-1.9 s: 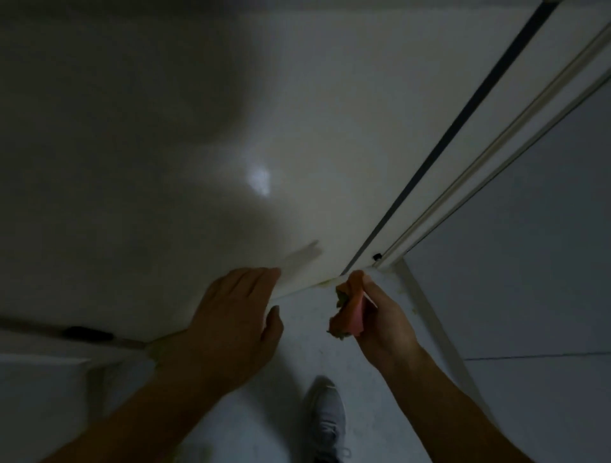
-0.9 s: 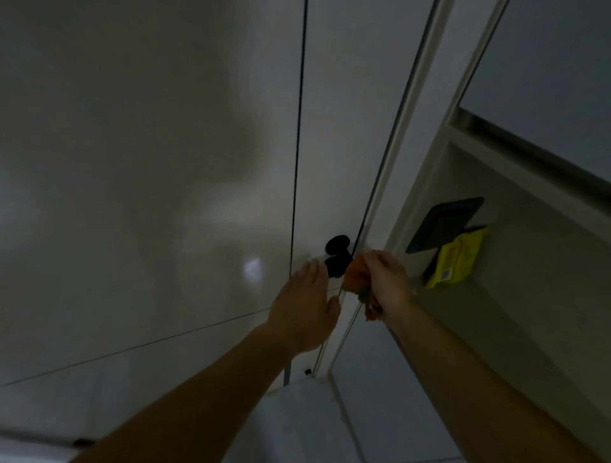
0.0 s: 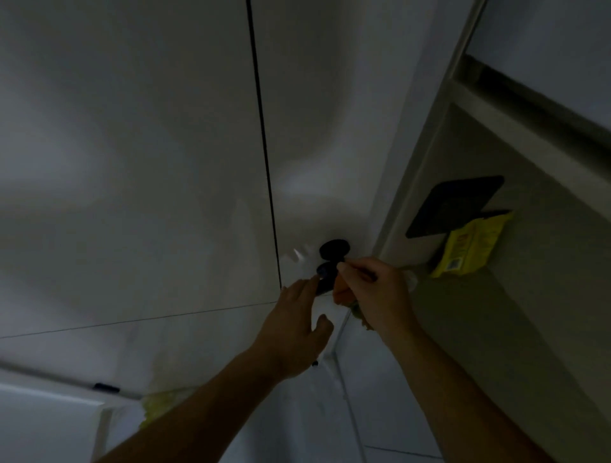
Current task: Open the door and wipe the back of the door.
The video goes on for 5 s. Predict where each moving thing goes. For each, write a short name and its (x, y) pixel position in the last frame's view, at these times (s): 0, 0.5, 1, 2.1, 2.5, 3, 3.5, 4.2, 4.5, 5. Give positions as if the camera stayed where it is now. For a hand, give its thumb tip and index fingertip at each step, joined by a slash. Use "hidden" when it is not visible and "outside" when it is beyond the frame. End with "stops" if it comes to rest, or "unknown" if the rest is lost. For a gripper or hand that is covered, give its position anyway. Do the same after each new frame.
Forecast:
gray wooden door with black stripe and handle: (191, 210) (193, 241) (162, 341) outside outside hidden hidden hidden hidden hidden
pink and green cleaning cloth: (346, 295) (375, 445) outside hidden hidden hidden hidden hidden hidden hidden
left hand: (325, 313)/(313, 271) (324, 446)/(311, 390) outside unknown
right hand: (339, 264)/(339, 265) (361, 393)/(365, 385) outside unknown

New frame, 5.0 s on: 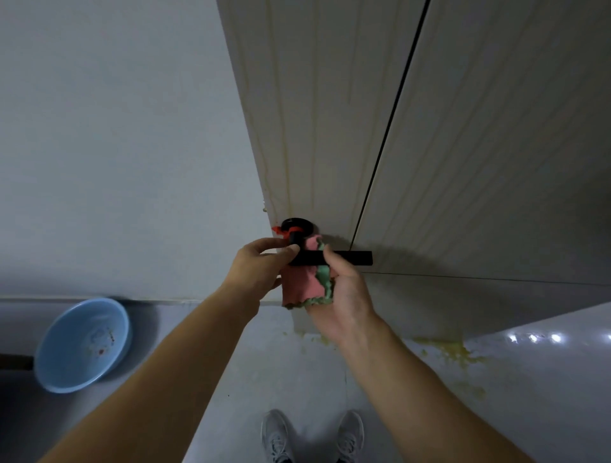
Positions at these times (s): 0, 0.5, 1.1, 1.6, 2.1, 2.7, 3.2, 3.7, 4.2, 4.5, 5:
gray wooden door with black stripe and handle: (430, 167) (449, 155) hidden hidden hidden hidden hidden hidden hidden hidden hidden
pink and green cleaning cloth: (306, 280) (404, 263) hidden hidden hidden hidden hidden hidden hidden hidden hidden
right hand: (324, 248)/(298, 248) (417, 248)/(406, 231) unknown

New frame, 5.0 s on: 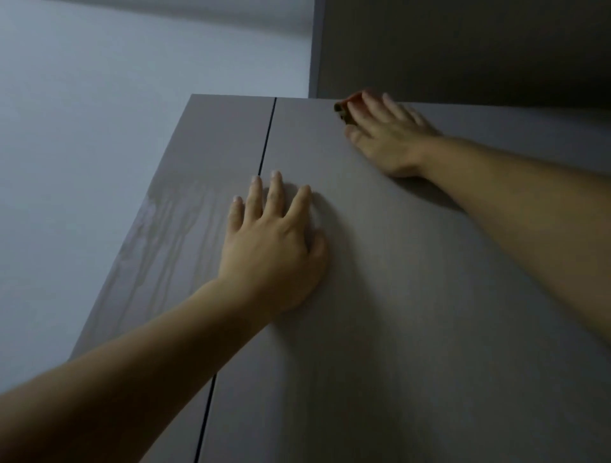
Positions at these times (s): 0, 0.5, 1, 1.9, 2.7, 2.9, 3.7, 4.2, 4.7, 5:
pink and green cleaning cloth: (351, 108) (366, 123) (383, 160) (432, 149) (497, 152) (533, 118) (602, 128) outside outside outside
left hand: (325, 224)/(307, 174) (349, 225)/(329, 180) (387, 229)/(359, 184) (399, 236)/(367, 184) (505, 253)/(463, 198) (534, 245)/(495, 188) outside/(606, 206) outside outside outside
right hand: (345, 127)/(351, 100) (354, 148)/(362, 109) (381, 187)/(369, 144) (431, 174)/(425, 134) (499, 178)/(489, 136) (527, 136)/(527, 105) (593, 145)/(588, 114) outside outside outside

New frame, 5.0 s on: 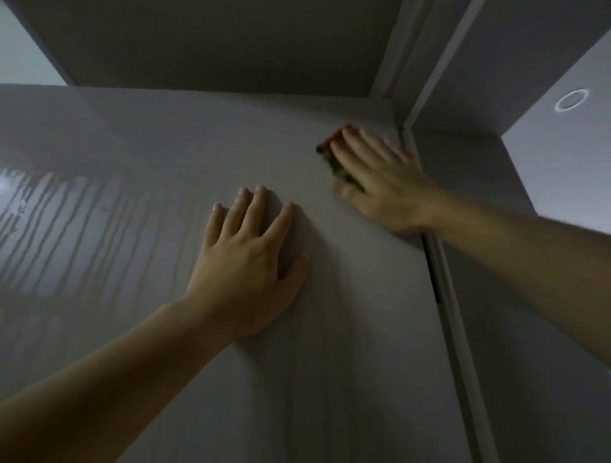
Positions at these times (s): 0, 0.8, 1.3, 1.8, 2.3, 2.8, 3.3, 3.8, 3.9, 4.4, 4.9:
pink and green cleaning cloth: (340, 153) (325, 223) (275, 220) (253, 167) (197, 167) (81, 213) outside outside outside outside outside
left hand: (307, 251)/(292, 193) (266, 275)/(259, 209) (222, 268)/(226, 207) (148, 278)/(163, 224) (65, 282)/(93, 224) outside/(20, 228) outside outside outside outside outside
right hand: (334, 181)/(337, 136) (306, 260)/(317, 207) (266, 256)/(273, 209) (231, 195)/(251, 159) (167, 200)/(197, 159) (43, 257)/(85, 197) outside outside outside outside outside

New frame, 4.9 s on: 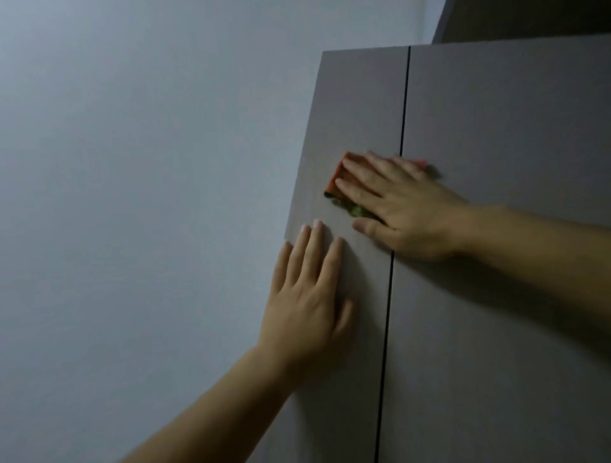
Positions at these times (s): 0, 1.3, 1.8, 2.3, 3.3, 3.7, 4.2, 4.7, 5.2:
pink and green cleaning cloth: (354, 182) (343, 214) (414, 180) (430, 225) outside outside outside outside outside
left hand: (356, 292)/(340, 232) (347, 333)/(318, 273) (351, 331)/(326, 272) (420, 362)/(395, 291) (503, 373)/(467, 303) (610, 399)/(558, 322) outside outside outside
right hand: (355, 216)/(338, 168) (352, 244)/(332, 202) (403, 212)/(404, 167) (419, 269)/(415, 215) (605, 254)/(598, 199) outside outside outside outside

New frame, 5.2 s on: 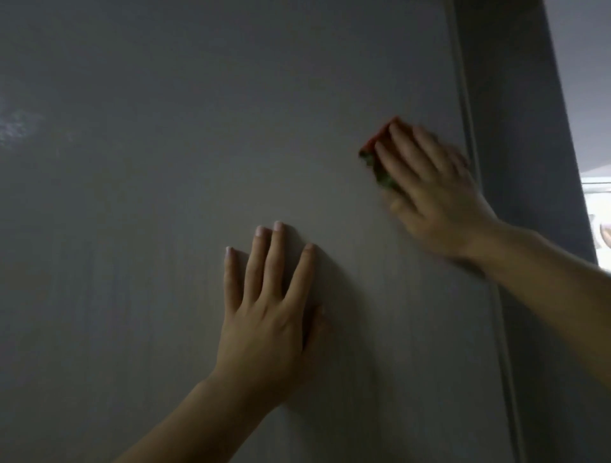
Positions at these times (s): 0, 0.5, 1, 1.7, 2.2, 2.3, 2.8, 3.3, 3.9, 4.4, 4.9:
pink and green cleaning cloth: (393, 152) (421, 226) (406, 227) (305, 309) (272, 239) (269, 224) (203, 285) (127, 325) (79, 216) (0, 241) outside
left hand: (317, 304)/(303, 248) (319, 336)/(306, 275) (285, 353)/(274, 293) (248, 354)/(242, 292) (192, 353)/(180, 290) (185, 354)/(177, 291) (113, 351)/(116, 291) (32, 359)/(48, 295) outside outside outside
right hand: (382, 189)/(385, 144) (405, 265)/(409, 217) (382, 263)/(395, 214) (296, 358)/(285, 297) (257, 282)/(257, 225) (247, 267)/(258, 209) (183, 339)/(184, 271) (114, 383)/(105, 317) (56, 263)/(78, 201) outside outside

